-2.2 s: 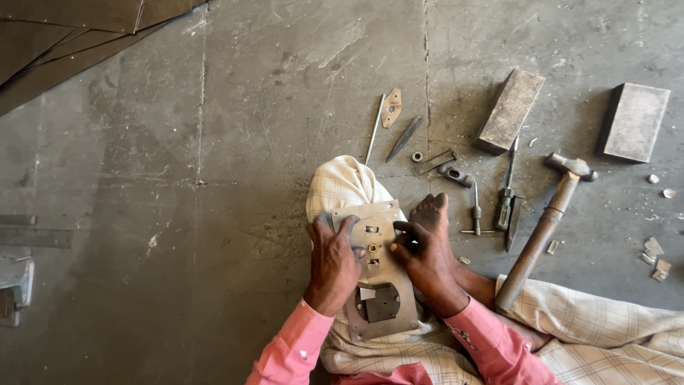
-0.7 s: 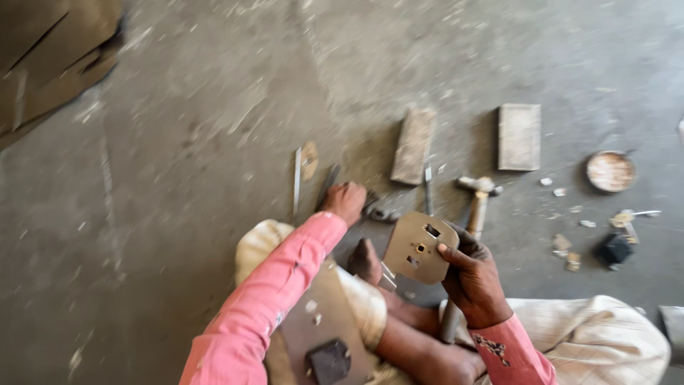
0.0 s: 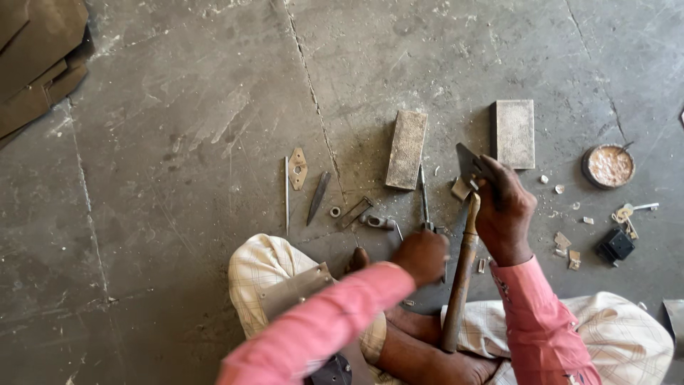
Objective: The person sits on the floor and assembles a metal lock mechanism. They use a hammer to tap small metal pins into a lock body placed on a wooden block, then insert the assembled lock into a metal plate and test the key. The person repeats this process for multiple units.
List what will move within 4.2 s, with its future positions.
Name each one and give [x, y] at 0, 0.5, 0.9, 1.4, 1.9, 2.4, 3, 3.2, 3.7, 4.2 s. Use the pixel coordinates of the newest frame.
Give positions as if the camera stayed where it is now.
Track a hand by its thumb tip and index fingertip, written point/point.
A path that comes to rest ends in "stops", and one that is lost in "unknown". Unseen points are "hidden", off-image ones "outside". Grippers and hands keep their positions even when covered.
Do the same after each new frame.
octagonal slotted metal plate: [470, 168] [440, 179] [429, 180] stops
ball-peen hammer: [464, 262] [464, 262] [464, 262] [466, 253] [502, 260] [620, 288] [652, 300] [627, 288] [623, 202] [503, 197]
dark steel chisel: [444, 251] [427, 278] [378, 163] [402, 154] [406, 165] [408, 172] [405, 165] [410, 169] [407, 166] [405, 158]
left hand: [434, 257]/[439, 253] [435, 254]/[427, 253] [389, 167]/[380, 154] [410, 164]/[406, 151] [414, 169]/[413, 153] [414, 171]/[414, 158] [414, 165]/[409, 153] [415, 168]/[412, 155] [412, 163]/[406, 150] [410, 155]/[400, 158]
right hand: [482, 174]/[481, 159] [428, 204]/[416, 182] [410, 212]/[405, 186] [458, 249]/[489, 225] [490, 295]/[498, 286] [553, 288]/[568, 278] [617, 292]/[627, 288] [542, 268]/[555, 272] [542, 262]/[576, 250] [457, 228]/[469, 218]

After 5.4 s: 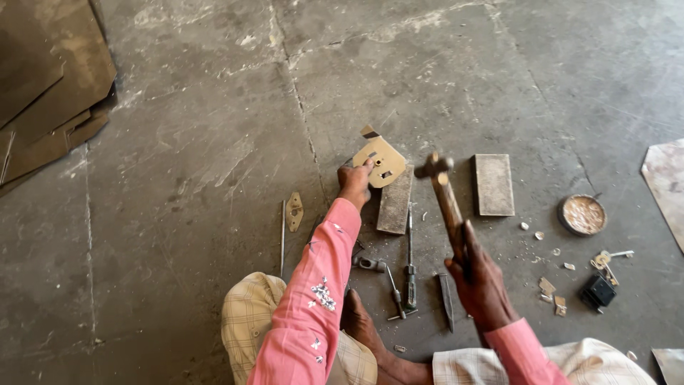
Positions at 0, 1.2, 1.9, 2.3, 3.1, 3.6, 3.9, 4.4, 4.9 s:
rectangular metal base plate with black lock: [323, 378] [323, 378] [323, 378] [323, 378] outside outside outside outside outside
octagonal slotted metal plate: [379, 163] [373, 157] [349, 181] [314, 353] [299, 357] [295, 376] [298, 384] outside outside
ball-peen hammer: [454, 225] [422, 196] [473, 266] [446, 286] stops
left hand: [370, 160]/[368, 158] [370, 157]/[366, 163] [348, 207]/[342, 193] outside/[311, 379] [279, 363]/[254, 348] [274, 363]/[271, 344] [286, 382]/[274, 352] outside/[280, 360] outside/[282, 362]
right hand: [445, 262]/[469, 222] [431, 232]/[433, 194] [461, 283]/[467, 263] [338, 344]/[328, 333] [317, 335]/[323, 321] [324, 362]/[328, 357] [331, 357]/[336, 360] [329, 370]/[333, 363] [339, 373]/[348, 369]

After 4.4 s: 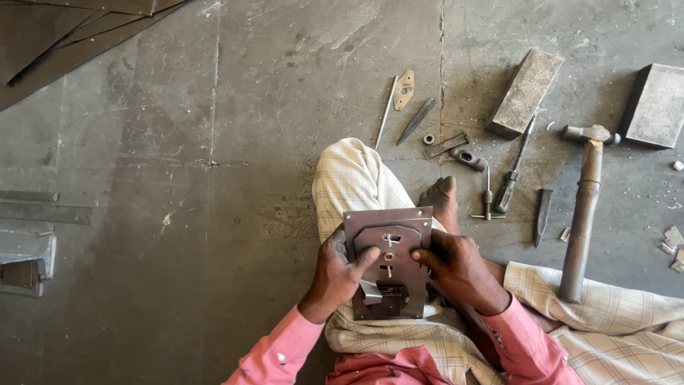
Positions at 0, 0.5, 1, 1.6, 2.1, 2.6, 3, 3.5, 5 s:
rectangular metal base plate with black lock: [388, 265] [393, 267] [395, 274] [396, 277] [395, 277] [399, 280] [396, 263] [421, 270] [407, 254]
octagonal slotted metal plate: [388, 256] [393, 259] [397, 267] [396, 272] [397, 271] [399, 273] [396, 253] [424, 240] [403, 244]
left hand: [379, 248]/[375, 226] [374, 250]/[376, 230] [378, 261]/[378, 255] [377, 263]/[379, 262] [380, 269]/[379, 257] [382, 275]/[381, 253] [376, 244]/[379, 242] [403, 216]/[396, 237] [385, 255]/[370, 206]
right hand: [416, 254]/[421, 251] [425, 260]/[434, 261] [428, 268]/[439, 271] [428, 276]/[438, 274] [430, 271]/[435, 271] [430, 269]/[438, 275] [427, 259]/[428, 256] [438, 245]/[427, 239] [431, 253]/[425, 239]

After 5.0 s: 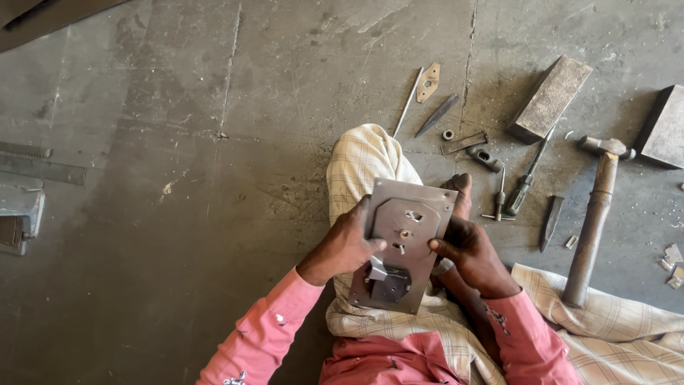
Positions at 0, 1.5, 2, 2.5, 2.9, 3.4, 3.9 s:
rectangular metal base plate with black lock: [400, 247] [414, 280] [408, 257] [383, 246] [381, 264] [366, 256] [366, 256]
octagonal slotted metal plate: [405, 233] hidden [397, 264] [383, 222] [387, 225] [501, 146] [527, 109]
left hand: [387, 242]/[377, 191] [405, 314]/[392, 281] [388, 250]/[391, 242] [367, 220]/[367, 203] [367, 184]/[350, 177] [514, 136]/[500, 125] [538, 101]/[516, 97]
right hand: [431, 245]/[426, 231] [448, 303]/[469, 275] [460, 253]/[462, 249] [407, 216]/[422, 198] [400, 278]/[387, 258] [579, 191]/[605, 171] [572, 228]/[614, 199]

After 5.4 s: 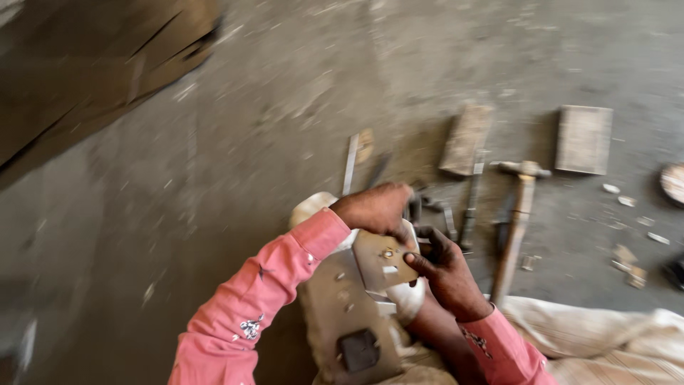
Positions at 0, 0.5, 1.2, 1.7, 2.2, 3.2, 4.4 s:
rectangular metal base plate with black lock: [346, 312] [362, 316] [369, 312] [369, 314] [376, 313] [381, 319] [357, 304]
octagonal slotted metal plate: [386, 256] [345, 285] [344, 290] [348, 301] [356, 303] [361, 309] [335, 296]
left hand: [409, 247]/[416, 217] [320, 275]/[298, 261] [326, 285]/[306, 268] [331, 292]/[319, 269] [337, 296]/[323, 267] [344, 305]/[348, 295] [314, 283]/[318, 269]
right hand: [408, 258]/[406, 236] [357, 287]/[360, 272] [365, 284]/[375, 267] [372, 288]/[378, 290] [386, 296]/[396, 296] [390, 304]/[398, 301] [368, 307]/[371, 297]

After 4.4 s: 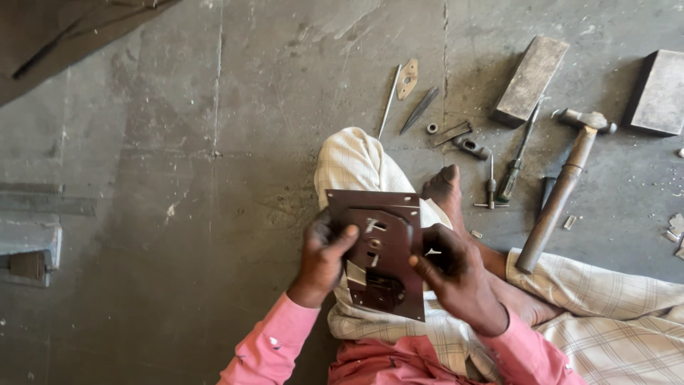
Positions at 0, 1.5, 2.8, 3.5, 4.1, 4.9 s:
rectangular metal base plate with black lock: [379, 257] [396, 254] [392, 249] stops
octagonal slotted metal plate: [376, 244] [403, 227] [391, 243] [392, 242] [391, 239] [393, 233]
left hand: [357, 228]/[360, 214] [380, 225]/[386, 217] [371, 234]/[372, 220] [372, 232]/[370, 221] [373, 239]/[371, 217] [375, 229]/[378, 204]
right hand: [411, 260]/[415, 250] [421, 220]/[412, 208] [425, 242]/[433, 239] [425, 241]/[434, 239] [428, 233]/[434, 230] [424, 226]/[435, 217]

